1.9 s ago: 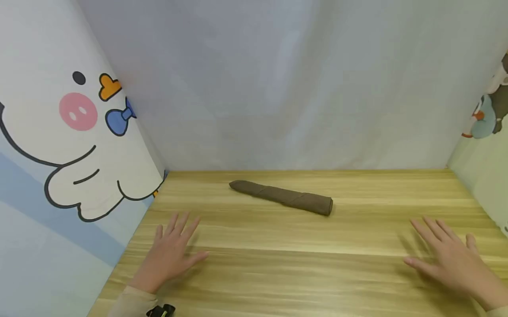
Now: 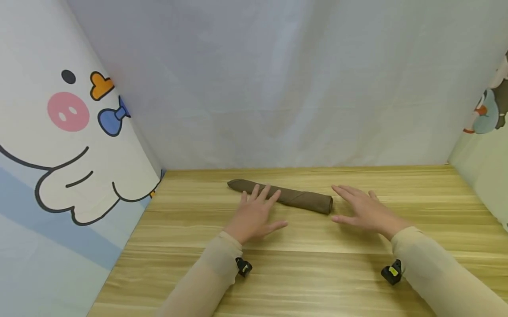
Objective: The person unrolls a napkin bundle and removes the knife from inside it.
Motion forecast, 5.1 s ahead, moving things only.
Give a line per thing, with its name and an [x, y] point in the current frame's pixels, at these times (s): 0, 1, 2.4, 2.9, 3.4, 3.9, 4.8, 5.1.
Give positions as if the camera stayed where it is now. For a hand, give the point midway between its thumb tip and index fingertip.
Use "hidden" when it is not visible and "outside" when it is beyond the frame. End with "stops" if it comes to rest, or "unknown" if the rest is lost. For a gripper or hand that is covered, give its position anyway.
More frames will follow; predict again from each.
brown rolled napkin bundle: [283, 196] [283, 197] [282, 197] [282, 197] [282, 200] [282, 204] stops
left hand: [279, 203] [279, 192] unknown
right hand: [324, 199] [303, 195] [295, 198] [295, 199] [295, 204] [292, 212] [288, 219] [294, 221]

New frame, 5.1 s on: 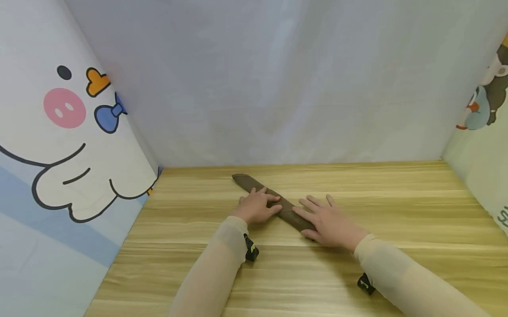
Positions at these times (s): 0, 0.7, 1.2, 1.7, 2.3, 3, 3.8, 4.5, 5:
brown rolled napkin bundle: [279, 203] [279, 205] [277, 206] [276, 208] [276, 210] [278, 213] [278, 213] [279, 213] [284, 217]
right hand: [291, 216] [298, 222] [295, 227] [290, 231] [284, 241] [288, 239] unknown

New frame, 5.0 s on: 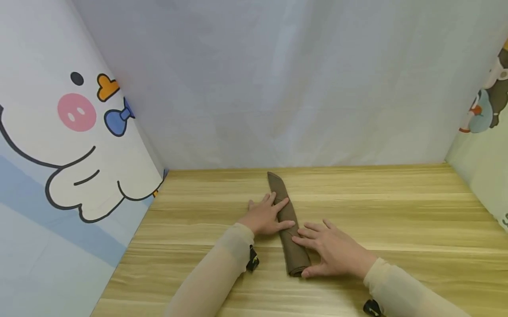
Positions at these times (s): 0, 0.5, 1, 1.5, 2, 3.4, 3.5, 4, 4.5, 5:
brown rolled napkin bundle: [287, 218] [291, 221] [296, 226] [298, 229] [298, 229] [299, 231] [298, 232] [299, 231] [299, 228] [300, 224]
right hand: [292, 249] [293, 254] [297, 262] [298, 265] [298, 266] [305, 246] [305, 246] [301, 253] stops

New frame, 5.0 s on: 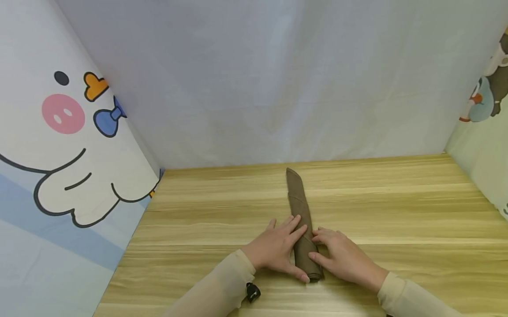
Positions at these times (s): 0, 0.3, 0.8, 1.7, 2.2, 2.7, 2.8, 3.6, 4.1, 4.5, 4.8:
right hand: [304, 244] [305, 247] [306, 251] [306, 244] [306, 252] [307, 256] [307, 255] [310, 255] [316, 261] [319, 255] [322, 257]

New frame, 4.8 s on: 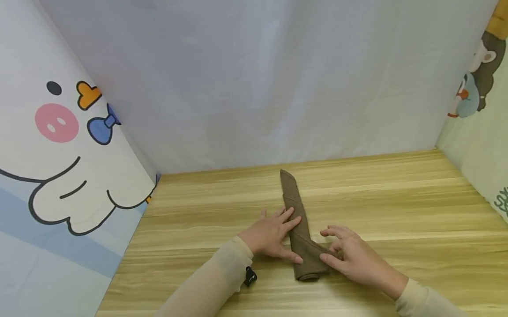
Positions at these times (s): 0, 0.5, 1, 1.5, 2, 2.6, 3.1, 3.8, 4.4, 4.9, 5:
brown rolled napkin bundle: [298, 221] [298, 221] [299, 221] [296, 222] [296, 222] [297, 220] [296, 221] [295, 225] [296, 225] [287, 227] [285, 227]
right hand: [317, 255] [316, 255] [312, 248] [295, 242] [283, 241] [254, 244] [259, 247] [286, 240] [288, 242] [279, 243] [276, 243]

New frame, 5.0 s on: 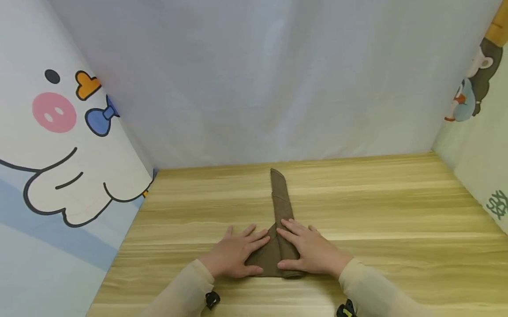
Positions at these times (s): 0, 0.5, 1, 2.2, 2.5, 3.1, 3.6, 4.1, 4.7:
brown rolled napkin bundle: [283, 225] [269, 227] [259, 231] [263, 228] [265, 231] [267, 223] [267, 224] [273, 224] [277, 225]
right hand: [274, 240] [260, 242] [249, 246] [256, 243] [258, 244] [260, 236] [258, 233] [270, 230] [279, 227]

